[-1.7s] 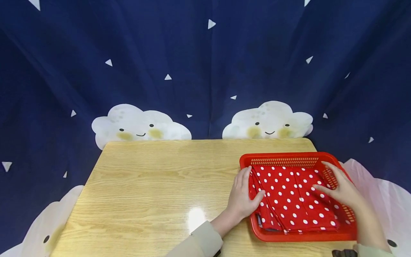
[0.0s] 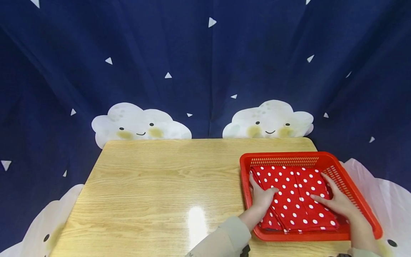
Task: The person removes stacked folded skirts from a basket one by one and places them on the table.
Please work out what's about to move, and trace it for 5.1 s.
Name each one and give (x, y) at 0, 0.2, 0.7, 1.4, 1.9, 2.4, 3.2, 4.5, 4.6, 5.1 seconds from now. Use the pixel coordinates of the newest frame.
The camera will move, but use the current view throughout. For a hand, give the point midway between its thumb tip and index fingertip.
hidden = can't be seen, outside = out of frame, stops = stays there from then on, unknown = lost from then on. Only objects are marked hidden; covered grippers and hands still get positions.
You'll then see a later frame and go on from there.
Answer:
red polka-dot folded skirt: (294, 198) (294, 199) (295, 198) (297, 198) (300, 196) (294, 185) (265, 168) (208, 151) (206, 151) (196, 149)
left hand: (265, 179) (265, 180) (267, 180) (273, 182) (275, 180) (267, 170) (236, 154) (186, 139) (184, 139) (176, 139)
right hand: (320, 186) (319, 186) (320, 185) (321, 183) (326, 179) (324, 169) (295, 151) (236, 137) (233, 137) (221, 137)

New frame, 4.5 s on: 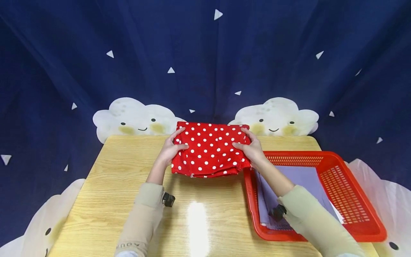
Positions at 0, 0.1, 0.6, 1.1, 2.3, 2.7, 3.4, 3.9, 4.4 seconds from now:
red polka-dot folded skirt: (211, 149) (209, 149) (198, 147) (194, 150) (194, 156) stops
left hand: (189, 136) (186, 136) (178, 136) (174, 140) (175, 147) (175, 148) (175, 144) (184, 144) (208, 151)
right hand: (239, 135) (236, 135) (224, 135) (217, 139) (217, 146) (217, 146) (220, 143) (232, 140) (261, 151)

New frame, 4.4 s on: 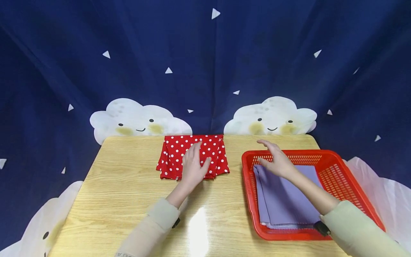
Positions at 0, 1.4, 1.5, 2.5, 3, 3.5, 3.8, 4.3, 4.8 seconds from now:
purple folded skirt: (293, 196) (293, 196) (293, 196) (294, 195) (295, 196) (296, 195) (298, 193) (295, 189) (274, 186)
left hand: (207, 151) (275, 176) (275, 177) (274, 182) (279, 185) (280, 184) (280, 183) (272, 178) (248, 173)
right hand: (260, 150) (310, 178) (311, 179) (310, 179) (311, 179) (311, 179) (313, 176) (311, 171) (294, 167)

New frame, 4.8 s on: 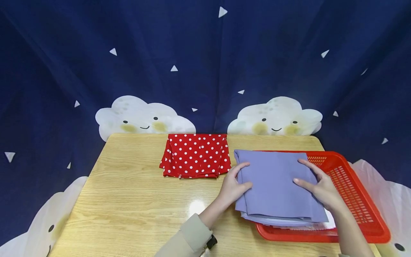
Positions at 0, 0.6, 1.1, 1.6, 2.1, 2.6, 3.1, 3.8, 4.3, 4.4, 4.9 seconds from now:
purple folded skirt: (277, 186) (242, 186) (222, 191) (209, 200) (207, 208) (206, 211) stops
left hand: (252, 173) (218, 176) (199, 182) (188, 193) (188, 201) (186, 204) (187, 204) (184, 203) (189, 201) (192, 200) (214, 194)
right hand: (298, 168) (265, 171) (244, 176) (231, 184) (229, 193) (229, 197) (229, 198) (229, 198) (230, 197) (235, 195) (268, 187)

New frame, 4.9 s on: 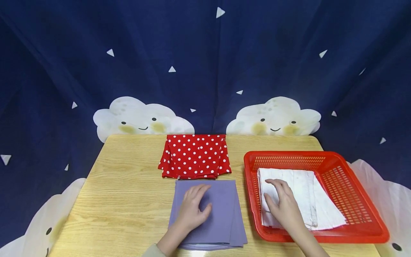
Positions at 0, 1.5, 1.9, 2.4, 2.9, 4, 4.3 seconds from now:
left hand: (213, 196) (276, 180) (275, 181) (273, 183) (274, 184) (276, 184) (277, 182)
right hand: (267, 188) (312, 183) (312, 185) stops

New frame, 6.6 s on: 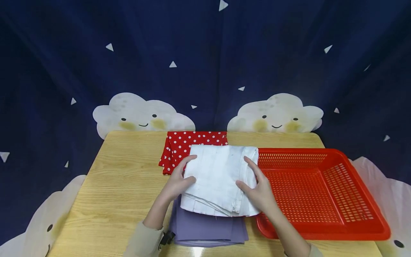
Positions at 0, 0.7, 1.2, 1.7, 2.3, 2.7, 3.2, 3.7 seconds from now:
white folded skirt: (221, 180) (181, 185) (154, 193) (138, 202) (133, 207) stops
left hand: (198, 167) (159, 176) (133, 182) (119, 192) (114, 196) stops
right hand: (242, 170) (201, 174) (176, 180) (161, 188) (156, 194) (155, 196) stops

